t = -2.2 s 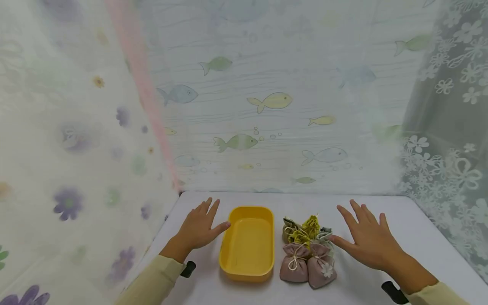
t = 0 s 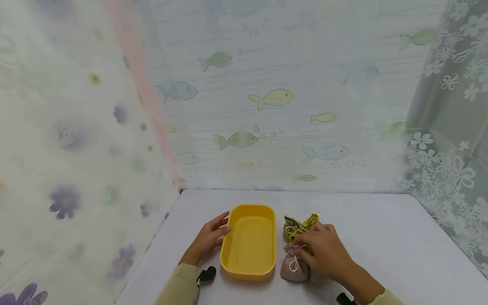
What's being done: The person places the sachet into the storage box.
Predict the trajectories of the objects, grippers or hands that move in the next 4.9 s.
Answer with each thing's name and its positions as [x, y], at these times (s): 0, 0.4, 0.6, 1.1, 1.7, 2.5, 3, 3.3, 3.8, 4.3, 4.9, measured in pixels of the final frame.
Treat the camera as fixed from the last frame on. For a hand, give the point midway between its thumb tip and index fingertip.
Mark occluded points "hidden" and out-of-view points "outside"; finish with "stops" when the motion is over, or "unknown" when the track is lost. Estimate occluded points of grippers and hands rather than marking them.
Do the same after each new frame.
pink sachet with white bow: [295, 266] [294, 267] [292, 265] [290, 257] [288, 248] [264, 228] [255, 222] [252, 219] [247, 219] stops
right hand: [291, 249] [289, 251] [288, 250] [287, 241] [282, 231] [259, 215] [250, 209] [246, 207] [241, 207] stops

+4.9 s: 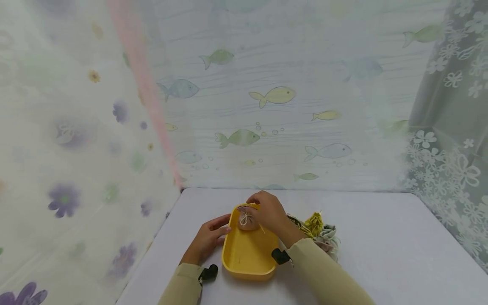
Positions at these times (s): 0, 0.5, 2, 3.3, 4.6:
pink sachet with white flower: [325, 250] [325, 250] [325, 250] [325, 250] [323, 276]
right hand: [244, 207] [261, 214] [310, 236] [314, 247] [316, 251]

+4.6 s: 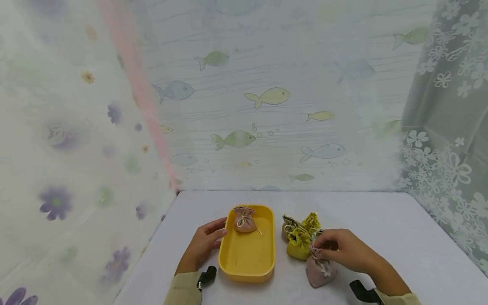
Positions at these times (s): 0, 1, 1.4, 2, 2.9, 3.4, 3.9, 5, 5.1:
pink sachet with white flower: [319, 269] [304, 260] [300, 254] [290, 244] [273, 224] [264, 218] [263, 220] [263, 227] [263, 228]
right hand: [313, 251] [304, 246] [298, 240] [287, 231] [270, 212] [262, 205] [259, 207] [258, 215] [258, 215]

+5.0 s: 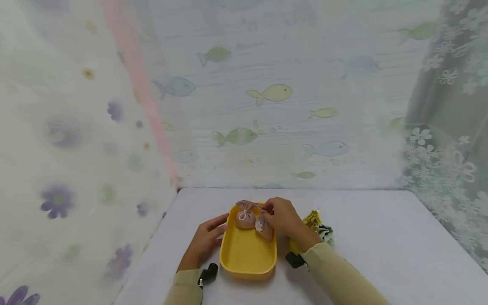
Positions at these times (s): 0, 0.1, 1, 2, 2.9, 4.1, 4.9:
right hand: [259, 213] [260, 213] [265, 211] [284, 222] [296, 235] [296, 233] [298, 231]

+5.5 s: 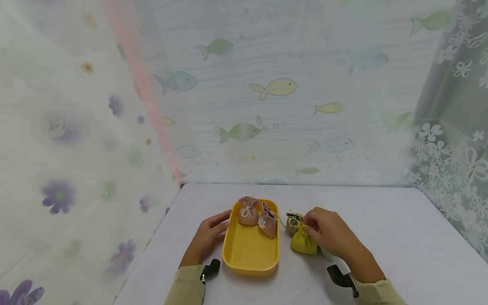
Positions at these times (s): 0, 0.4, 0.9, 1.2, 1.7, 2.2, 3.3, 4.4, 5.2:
yellow-green sachet: [303, 241] [302, 238] [297, 234] [293, 231] [284, 226] [274, 226] [252, 224] [249, 228] [249, 228]
right hand: [302, 227] [301, 224] [296, 222] [292, 218] [283, 214] [272, 213] [248, 210] [242, 216] [249, 214]

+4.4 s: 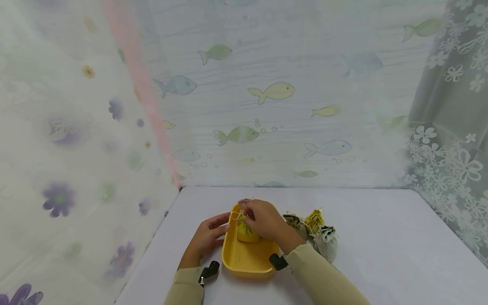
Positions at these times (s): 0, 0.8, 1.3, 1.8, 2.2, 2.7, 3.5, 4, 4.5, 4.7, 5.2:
right hand: [242, 218] [248, 216] [259, 218] [277, 224] [287, 224] [301, 227] [314, 228] [317, 234] [318, 231] stops

